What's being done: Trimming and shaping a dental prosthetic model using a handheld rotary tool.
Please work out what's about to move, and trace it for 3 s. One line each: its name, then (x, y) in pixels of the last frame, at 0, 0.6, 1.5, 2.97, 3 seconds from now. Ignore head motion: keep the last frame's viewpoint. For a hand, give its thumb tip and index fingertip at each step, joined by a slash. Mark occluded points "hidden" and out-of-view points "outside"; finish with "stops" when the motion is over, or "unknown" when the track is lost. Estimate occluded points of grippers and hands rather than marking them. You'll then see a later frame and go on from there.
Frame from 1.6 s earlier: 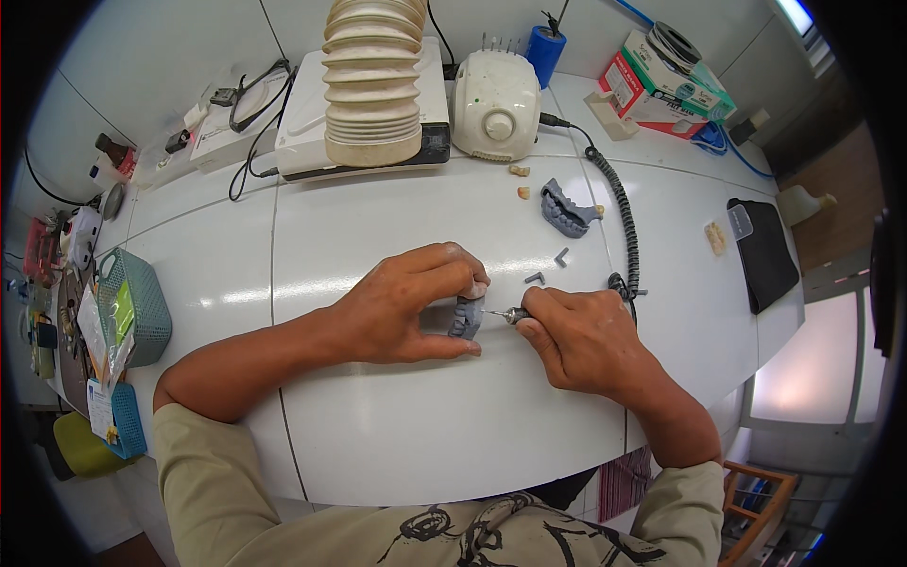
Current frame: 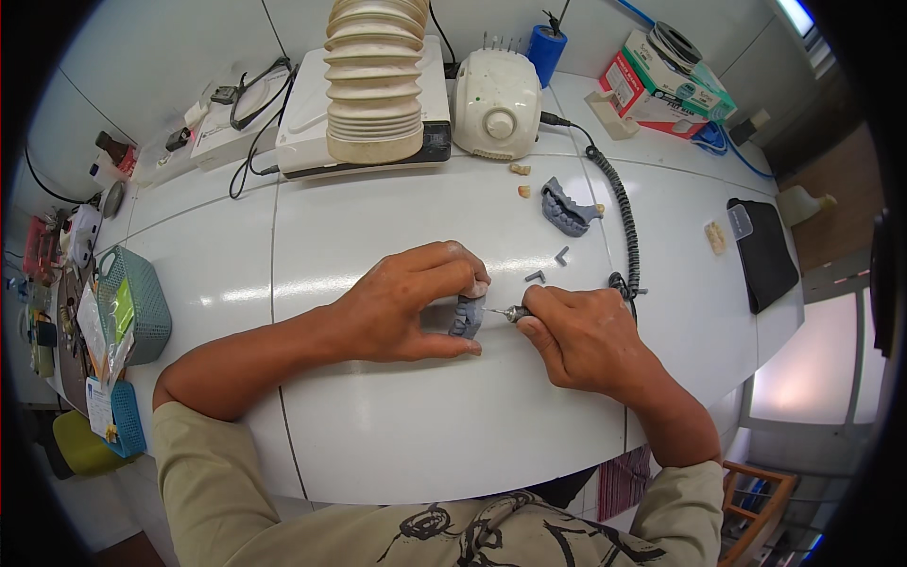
gray dental arch model: hidden (466, 310) (468, 310) (443, 265) (443, 265)
rotary handpiece with coiled cord: (519, 313) (521, 314) (520, 306) (518, 268) (516, 266)
right hand: (519, 320)/(539, 317) (522, 319)/(542, 316) (520, 313)/(542, 312) (527, 278)/(531, 284) (525, 276)/(530, 281)

